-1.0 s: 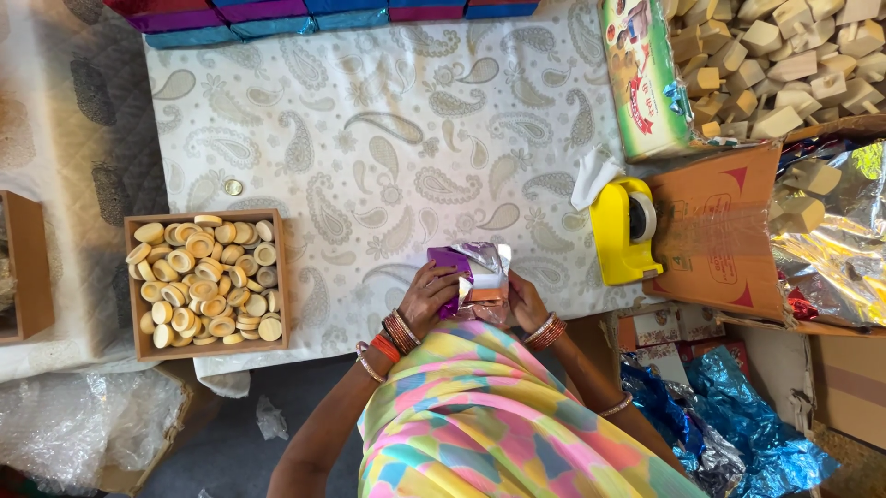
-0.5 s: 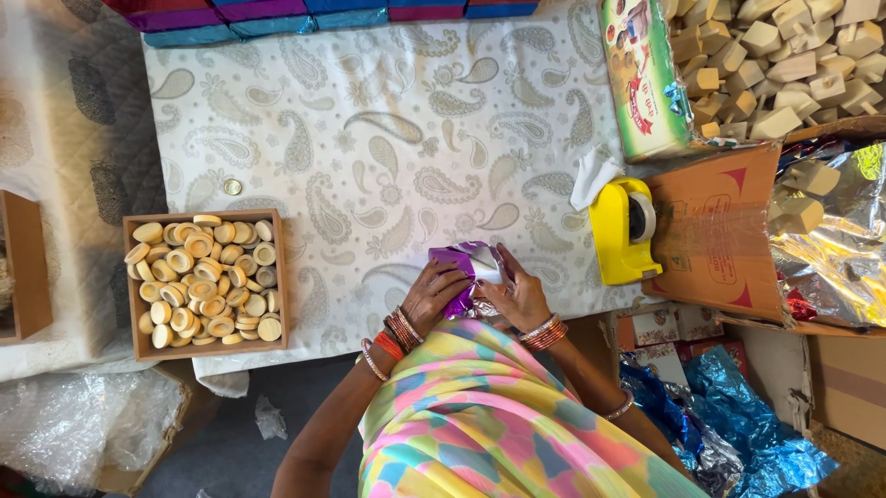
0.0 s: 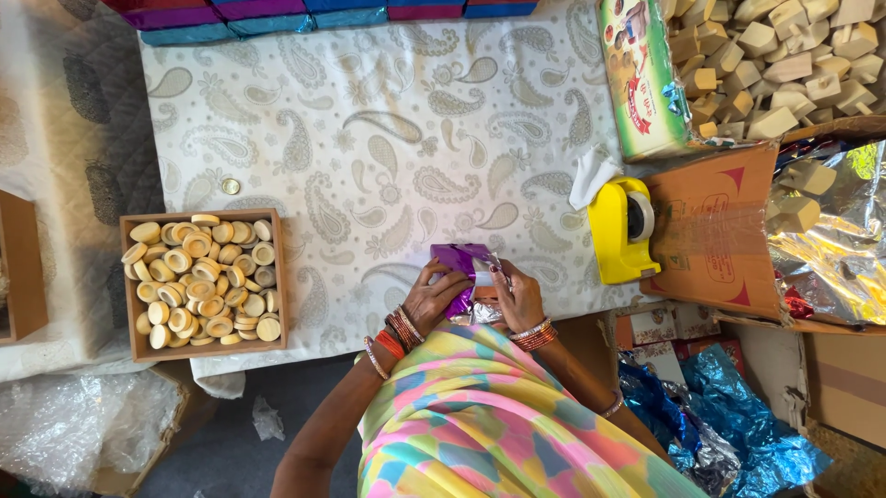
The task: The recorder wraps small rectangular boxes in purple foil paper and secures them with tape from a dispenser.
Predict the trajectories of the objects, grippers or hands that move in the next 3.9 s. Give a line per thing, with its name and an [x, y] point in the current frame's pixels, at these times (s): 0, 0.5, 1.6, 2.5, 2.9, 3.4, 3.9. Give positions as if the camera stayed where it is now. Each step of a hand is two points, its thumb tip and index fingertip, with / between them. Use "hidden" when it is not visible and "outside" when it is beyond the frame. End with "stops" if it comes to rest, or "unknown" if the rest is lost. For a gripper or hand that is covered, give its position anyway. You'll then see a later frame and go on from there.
right hand: [494, 270]/[491, 264] [491, 278]/[487, 262] [489, 304]/[471, 287] [487, 296]/[479, 273] [472, 302]/[466, 271] [473, 296]/[464, 254] [469, 314]/[466, 263]

